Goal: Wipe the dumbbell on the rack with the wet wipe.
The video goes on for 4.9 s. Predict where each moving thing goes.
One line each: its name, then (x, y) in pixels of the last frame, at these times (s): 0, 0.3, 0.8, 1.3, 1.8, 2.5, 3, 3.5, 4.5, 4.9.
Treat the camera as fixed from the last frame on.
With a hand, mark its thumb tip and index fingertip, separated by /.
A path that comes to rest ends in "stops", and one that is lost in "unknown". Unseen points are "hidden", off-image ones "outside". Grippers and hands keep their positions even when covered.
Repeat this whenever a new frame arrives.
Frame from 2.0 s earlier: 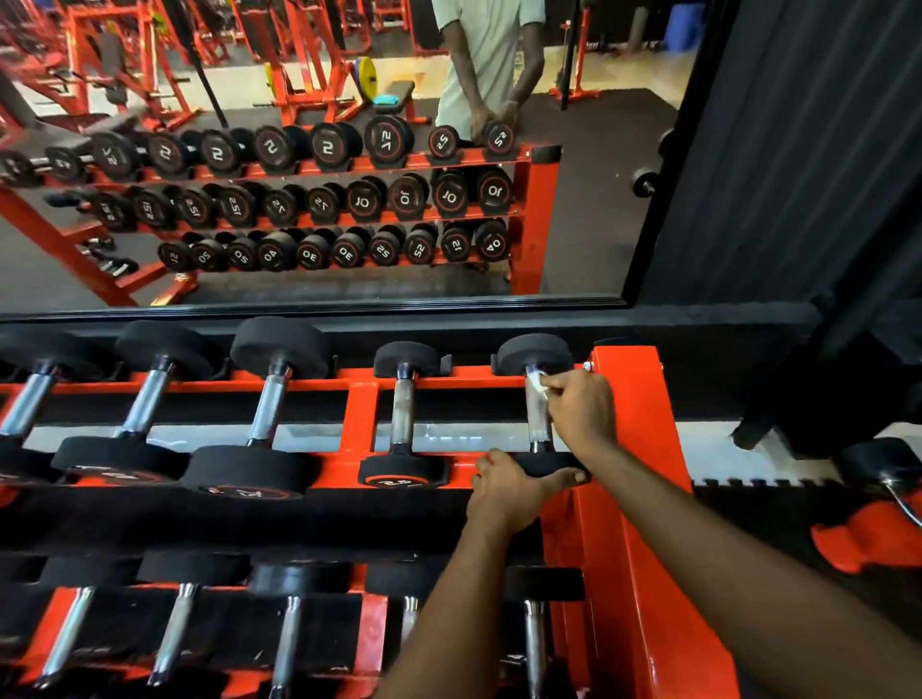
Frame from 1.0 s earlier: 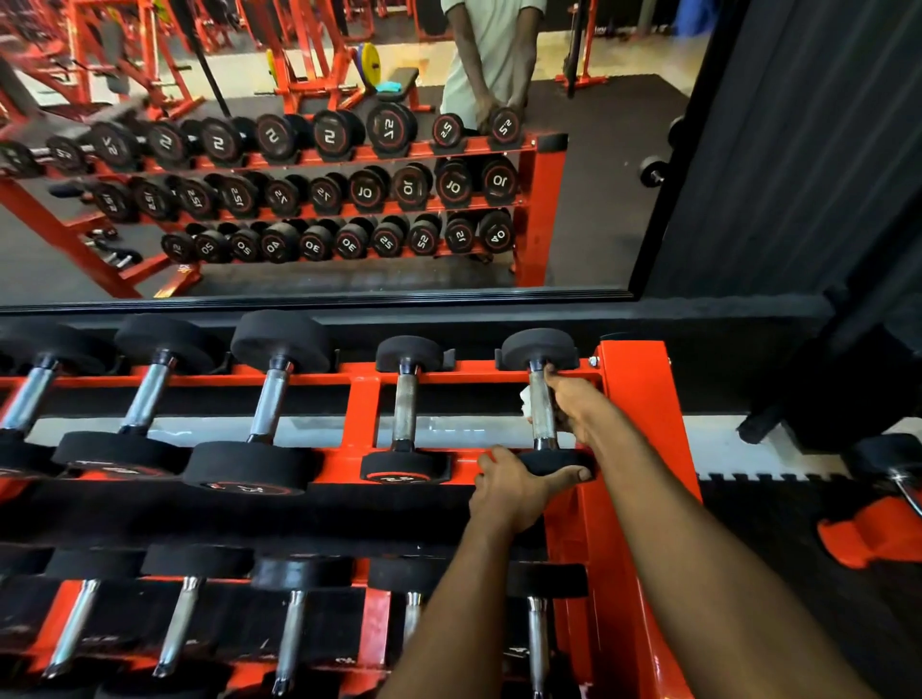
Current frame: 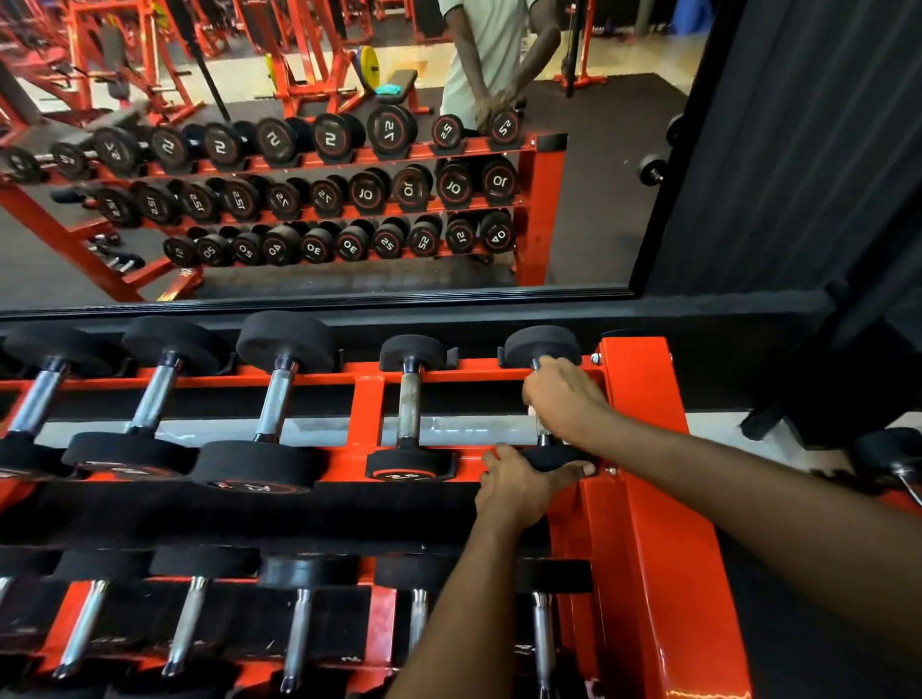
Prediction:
white wet wipe: (532, 409) (570, 375) (568, 429) (571, 426) (594, 523) outside (544, 678) hidden hidden outside
left hand: (594, 463)/(512, 452) (593, 461)/(510, 449) (594, 463)/(507, 448) (589, 463)/(521, 462) (526, 567)/(500, 542) outside outside outside outside outside
right hand: (543, 395)/(540, 393) (579, 380)/(570, 378) (569, 436)/(567, 435) (578, 434)/(569, 425) (603, 542)/(600, 516) outside (552, 686)/(538, 675) outside outside (556, 696)/(556, 691)

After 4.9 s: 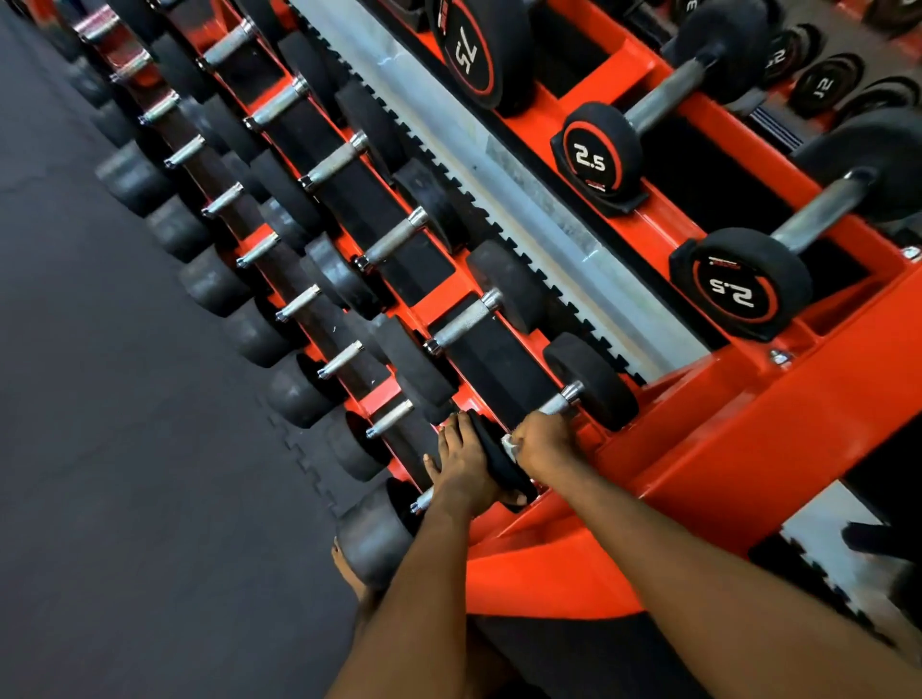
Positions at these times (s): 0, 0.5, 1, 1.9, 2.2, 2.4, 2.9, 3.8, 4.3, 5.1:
white wet wipe: (510, 445) (522, 457) (520, 455) hidden hidden hidden hidden hidden (530, 463) (432, 326)
left hand: (523, 501)/(456, 410) (523, 503)/(459, 411) (521, 501)/(457, 410) (521, 501)/(458, 412) (522, 500)/(457, 411) (522, 502)/(458, 413) (522, 502)/(457, 413) (517, 499)/(457, 412) (522, 494)/(460, 416) (443, 391)/(378, 317)
right hand: (522, 445)/(523, 445) (520, 457)/(521, 449) (515, 458)/(518, 455) (525, 429)/(519, 428) (554, 409)/(549, 410) (534, 426)/(531, 429) (557, 408)/(550, 409) (577, 410)/(561, 400) (523, 444)/(529, 447) (436, 349)/(424, 331)

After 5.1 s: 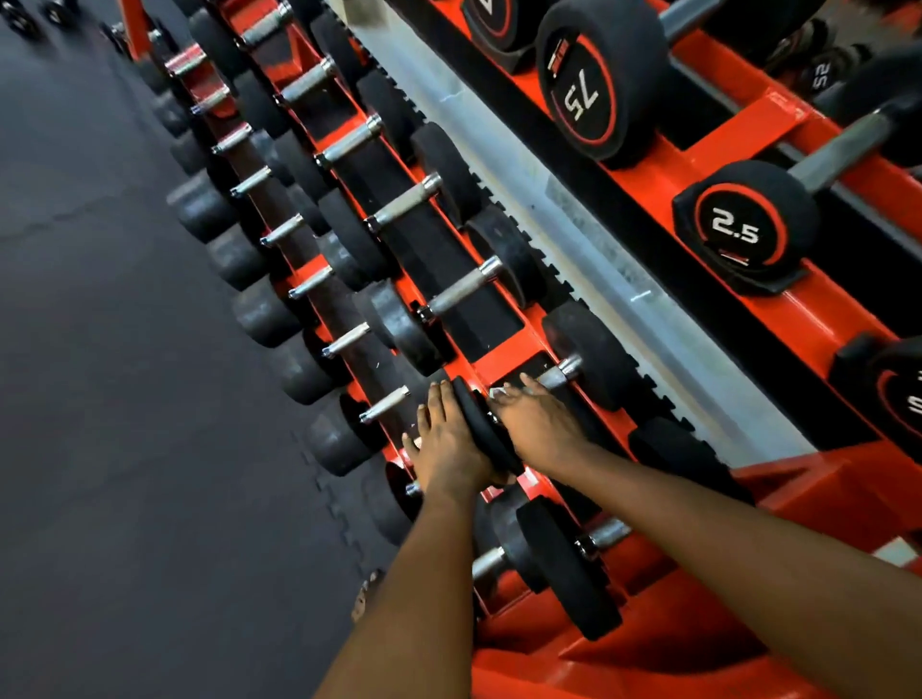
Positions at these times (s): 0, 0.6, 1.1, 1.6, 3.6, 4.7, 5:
white wet wipe: (497, 393) (501, 390) (505, 388) (517, 382) (548, 388) (521, 409) (534, 398)
right hand: (501, 422)/(486, 398) (503, 418)/(481, 395) (520, 407)/(493, 388) (531, 398)/(514, 377) (555, 390)/(552, 380) (526, 402)/(519, 411) (533, 385)/(524, 402)

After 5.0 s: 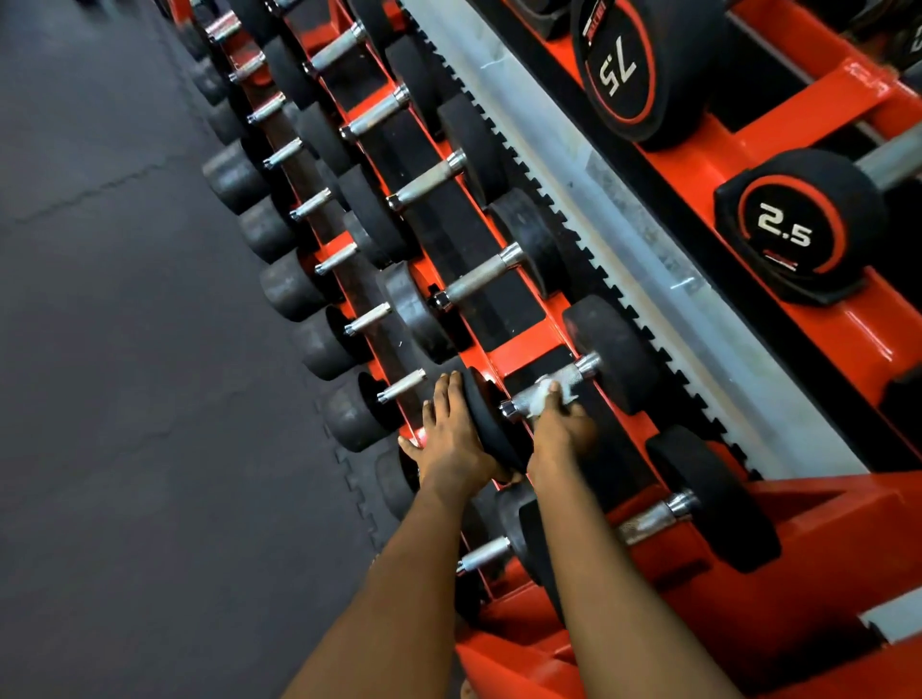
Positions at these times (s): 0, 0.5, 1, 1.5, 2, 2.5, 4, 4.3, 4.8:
white wet wipe: (550, 393) (522, 414) (539, 419) (496, 346) (443, 261) (440, 276) (472, 256) (487, 241) (478, 260)
left hand: (517, 474)/(448, 371) (518, 476)/(450, 373) (520, 478)/(451, 372) (439, 353)/(407, 311) (430, 344)/(399, 254) stops
right hand: (550, 380)/(540, 397) (509, 392)/(518, 417) (521, 414)/(527, 418) (491, 354)/(487, 346) (451, 275)/(439, 255) (450, 299)/(434, 284) (478, 286)/(468, 254) (483, 283)/(483, 238) (483, 269)/(492, 236)

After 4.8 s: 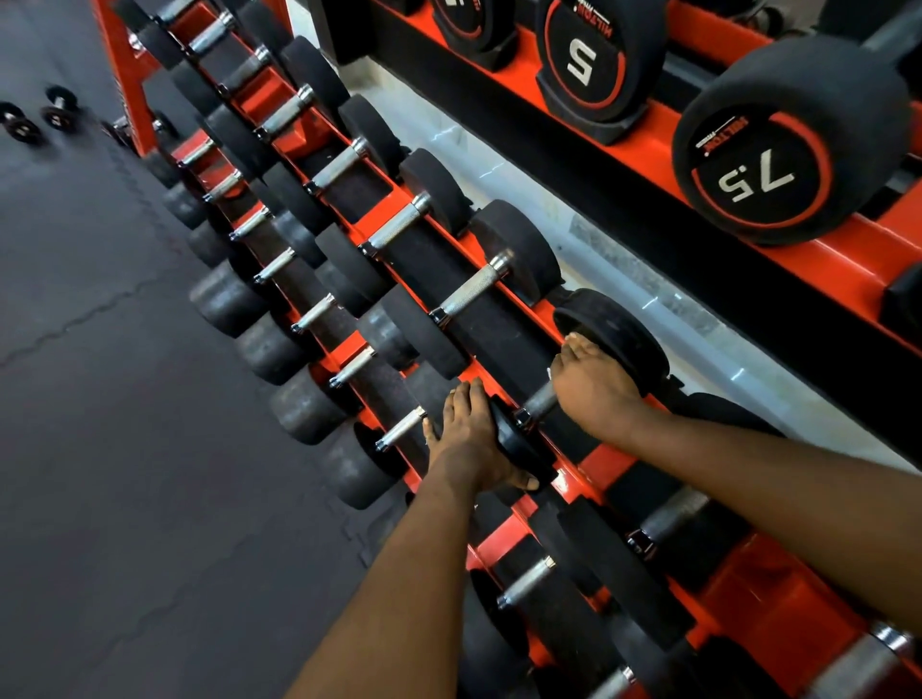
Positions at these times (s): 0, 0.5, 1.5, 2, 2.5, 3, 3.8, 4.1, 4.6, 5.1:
white wet wipe: (553, 370) (563, 360) (567, 353) (565, 355) (560, 364) (552, 378) (542, 428) (540, 427) (542, 430) (527, 388)
left hand: (532, 484)/(470, 374) (536, 488)/(469, 376) (535, 488)/(471, 375) (534, 486)/(471, 374) (535, 487)/(470, 374) (535, 486)/(471, 374) (536, 491)/(472, 376) (535, 489)/(472, 375) (536, 488)/(472, 375) (456, 395)/(441, 373)
right hand: (563, 381)/(562, 342) (529, 413)/(571, 354) (569, 347)/(563, 346) (564, 355)/(560, 349) (559, 356)/(555, 356) (551, 378)/(545, 375) (535, 436)/(526, 431) (531, 432)/(521, 432) (537, 444)/(530, 441) (539, 401)/(530, 376)

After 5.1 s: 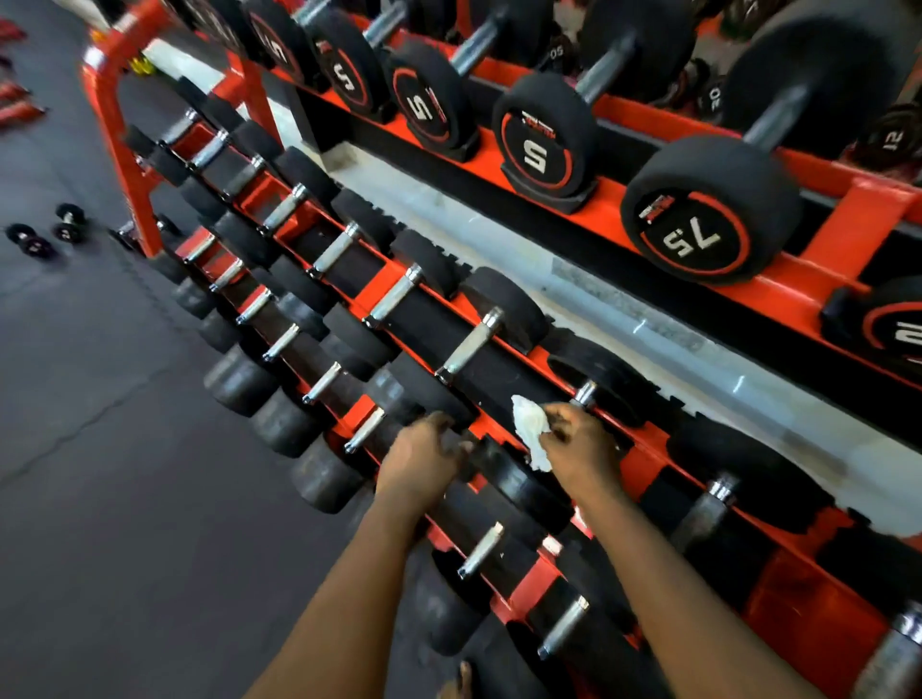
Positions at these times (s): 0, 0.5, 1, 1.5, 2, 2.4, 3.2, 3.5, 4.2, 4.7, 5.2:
white wet wipe: (532, 429) (432, 348) (429, 352) (426, 356) (425, 357) (430, 364) (453, 378) (457, 378) (454, 380) (452, 342) (445, 344)
left hand: (468, 444)/(452, 425) (455, 407)/(394, 337) (445, 417)/(387, 339) (448, 415)/(394, 346) stops
right hand: (544, 439)/(532, 418) (445, 354)/(426, 346) (433, 359)/(437, 363) (426, 354)/(435, 362) (427, 357)/(433, 360) (437, 365)/(427, 362) (453, 377)/(441, 374) (452, 388)/(445, 378) (458, 391)/(448, 381) (477, 363)/(450, 349) (463, 361)/(446, 360)

